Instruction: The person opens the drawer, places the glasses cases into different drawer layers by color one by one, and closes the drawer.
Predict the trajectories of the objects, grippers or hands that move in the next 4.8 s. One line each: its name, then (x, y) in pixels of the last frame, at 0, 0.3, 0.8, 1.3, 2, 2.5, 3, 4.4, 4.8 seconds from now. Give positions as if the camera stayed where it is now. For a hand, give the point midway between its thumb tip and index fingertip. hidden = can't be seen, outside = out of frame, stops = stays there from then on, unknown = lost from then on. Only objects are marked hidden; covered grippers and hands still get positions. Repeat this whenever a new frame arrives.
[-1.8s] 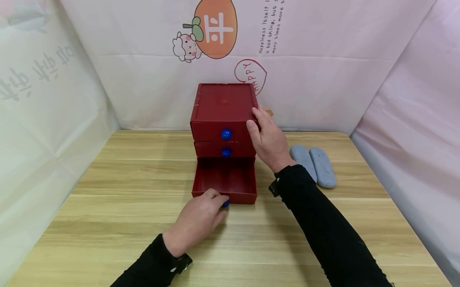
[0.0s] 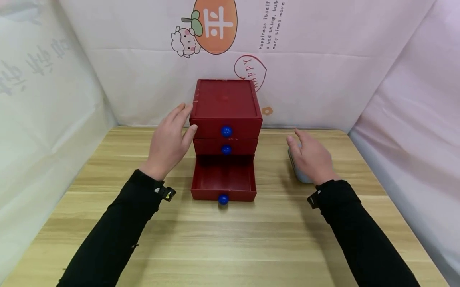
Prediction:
blue-gray glasses case: (300, 163) (300, 163) (300, 163) (300, 163) (300, 163) (300, 162) (299, 164) (287, 145) (280, 139)
left hand: (198, 116) (202, 113) (207, 117) stops
right hand: (297, 135) (305, 144) (306, 157) (303, 160) (301, 161) (301, 161) (301, 162) (293, 141) (285, 135)

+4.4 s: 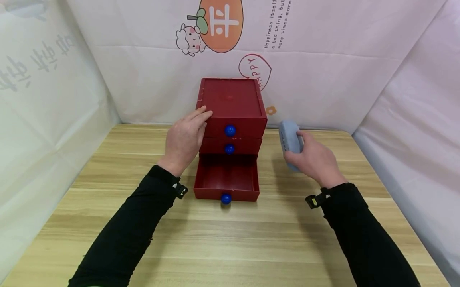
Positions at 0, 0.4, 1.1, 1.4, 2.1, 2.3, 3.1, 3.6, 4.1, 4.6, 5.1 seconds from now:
blue-gray glasses case: (292, 146) (285, 139) (260, 146) (246, 152) (229, 171) (227, 172) (225, 174) (223, 172) (223, 171) (222, 169) (218, 169)
right hand: (298, 142) (290, 135) (265, 146) (253, 155) (236, 172) (235, 173) (229, 172) (227, 168) (227, 167) (226, 167) (224, 167)

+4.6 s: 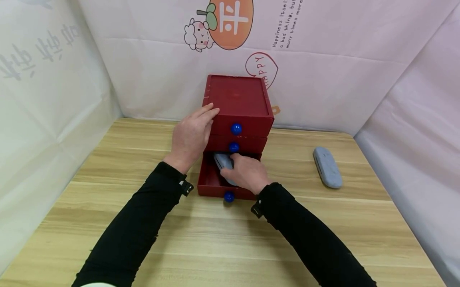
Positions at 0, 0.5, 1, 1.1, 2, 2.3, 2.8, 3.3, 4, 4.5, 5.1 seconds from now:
blue-gray glasses case: (226, 167) (223, 167) (218, 168) (217, 168) (213, 169) stops
right hand: (231, 165) (228, 166) (223, 166) (222, 167) (218, 165) (218, 164) (218, 164) (218, 164) (222, 168) (232, 163) (254, 151)

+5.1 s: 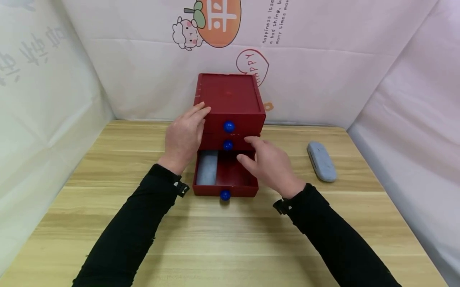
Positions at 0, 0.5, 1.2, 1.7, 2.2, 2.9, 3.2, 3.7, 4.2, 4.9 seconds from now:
right hand: (247, 149) (271, 143) (303, 151) (314, 160) (318, 165) (321, 166) (323, 164) (324, 161) stops

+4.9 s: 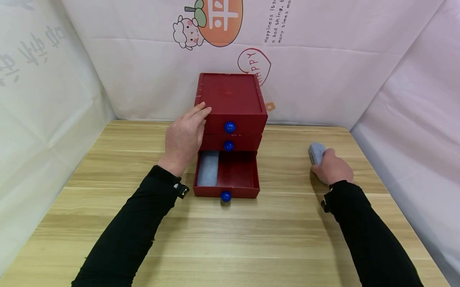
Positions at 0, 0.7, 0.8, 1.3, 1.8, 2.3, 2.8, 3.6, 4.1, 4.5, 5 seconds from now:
blue-gray glasses case: (321, 162) (315, 153) (314, 152) (305, 144) (292, 140) (288, 135) (286, 126) (265, 132) (251, 148) (244, 163) (244, 171)
right hand: (326, 161) (318, 152) (317, 150) (309, 143) (296, 139) (289, 135) (289, 128) (271, 138) (256, 155) (251, 169) (250, 172)

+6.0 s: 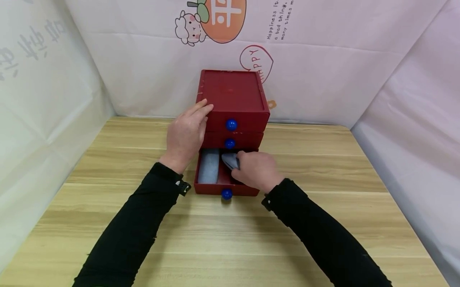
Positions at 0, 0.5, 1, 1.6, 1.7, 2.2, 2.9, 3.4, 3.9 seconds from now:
blue-gray glasses case: (239, 167) (235, 166) (231, 166) stops
right hand: (246, 170) (241, 166) (235, 167) (232, 169) (232, 170) (230, 168) stops

